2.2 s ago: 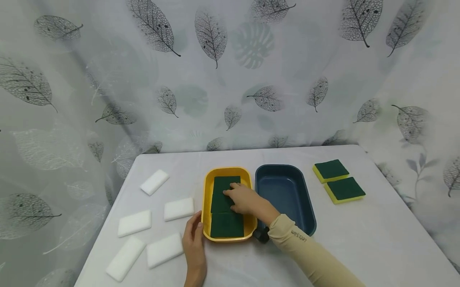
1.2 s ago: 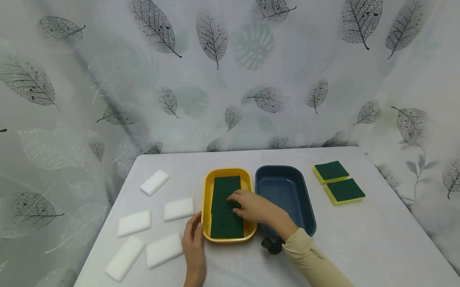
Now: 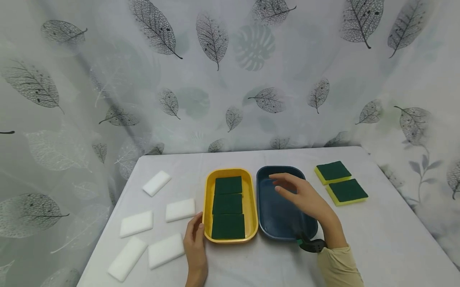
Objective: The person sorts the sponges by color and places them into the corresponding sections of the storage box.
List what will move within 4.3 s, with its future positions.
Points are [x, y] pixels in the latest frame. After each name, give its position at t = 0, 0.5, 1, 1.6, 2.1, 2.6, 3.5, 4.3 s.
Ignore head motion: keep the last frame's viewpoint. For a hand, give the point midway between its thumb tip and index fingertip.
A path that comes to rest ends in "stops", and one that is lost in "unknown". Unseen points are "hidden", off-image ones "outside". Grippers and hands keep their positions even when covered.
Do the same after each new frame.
green and yellow scouring sponge: [347, 191] [347, 191] [347, 191] [347, 191] [348, 190] [349, 190] [352, 193] [344, 176]
right hand: [275, 184] [309, 175] [354, 171] [373, 184] [362, 189] [361, 189] [369, 192] [358, 184]

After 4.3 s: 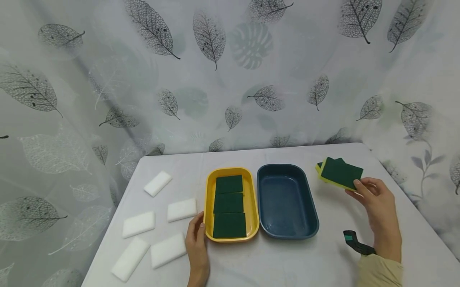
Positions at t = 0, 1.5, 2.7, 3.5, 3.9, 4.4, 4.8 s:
green and yellow scouring sponge: [341, 174] [259, 172] [227, 184] stops
right hand: [358, 181] [275, 172] [240, 182] [236, 185] [237, 185] [238, 185] [243, 184]

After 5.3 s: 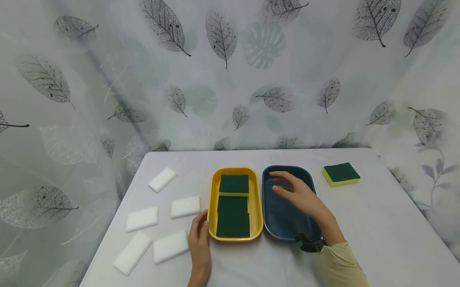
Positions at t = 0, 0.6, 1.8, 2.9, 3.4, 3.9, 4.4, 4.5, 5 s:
green and yellow scouring sponge: [341, 174] [341, 174] [341, 174] [333, 176] [331, 178] stops
right hand: [274, 181] [320, 174] [360, 178] [349, 181] [348, 180] [343, 181] [340, 184] stops

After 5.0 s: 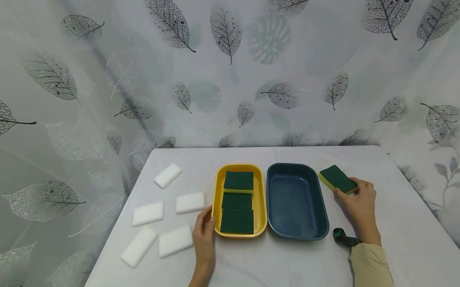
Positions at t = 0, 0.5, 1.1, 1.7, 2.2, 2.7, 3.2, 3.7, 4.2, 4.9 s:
green and yellow scouring sponge: [338, 180] [345, 174] [328, 168] [288, 174] [258, 183] [236, 198] [233, 201] [234, 202] [240, 192] [240, 192]
right hand: [347, 184] [353, 178] [338, 171] [298, 176] [269, 187] [250, 205] [247, 211] [245, 208] [256, 200] [325, 189]

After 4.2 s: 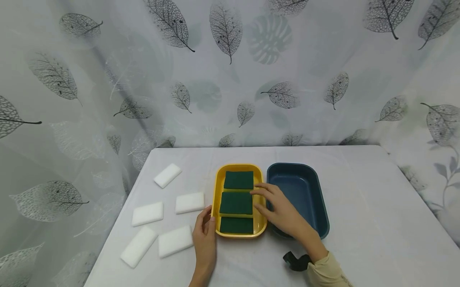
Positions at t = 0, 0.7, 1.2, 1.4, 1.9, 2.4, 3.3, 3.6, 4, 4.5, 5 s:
yellow plastic tray: [239, 201] [239, 196] [240, 188] [240, 185] stops
white sponge: [175, 241] [175, 241] [175, 241] [175, 241] [175, 241] [175, 241] [175, 241] [180, 239] [185, 233] [202, 220] [232, 209]
left hand: [215, 210] [215, 206] [216, 197] [217, 194] [218, 191] [213, 201] [198, 234] [192, 234] [197, 228] [216, 215] [245, 204]
right hand: [255, 200] [325, 189] [328, 198] [326, 199] stops

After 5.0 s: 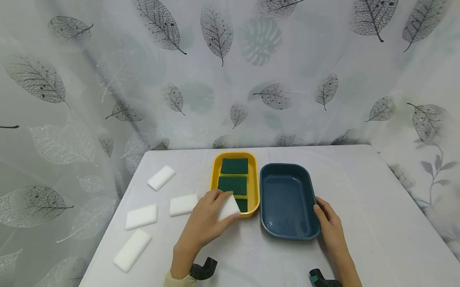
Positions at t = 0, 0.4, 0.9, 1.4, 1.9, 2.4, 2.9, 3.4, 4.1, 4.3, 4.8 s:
white sponge: [223, 210] [246, 200] [272, 192] [285, 184] stops
left hand: [238, 205] [261, 198] [287, 192] [300, 184] [301, 183] [297, 183] [297, 182] [291, 178] [278, 188] [271, 193] [244, 198]

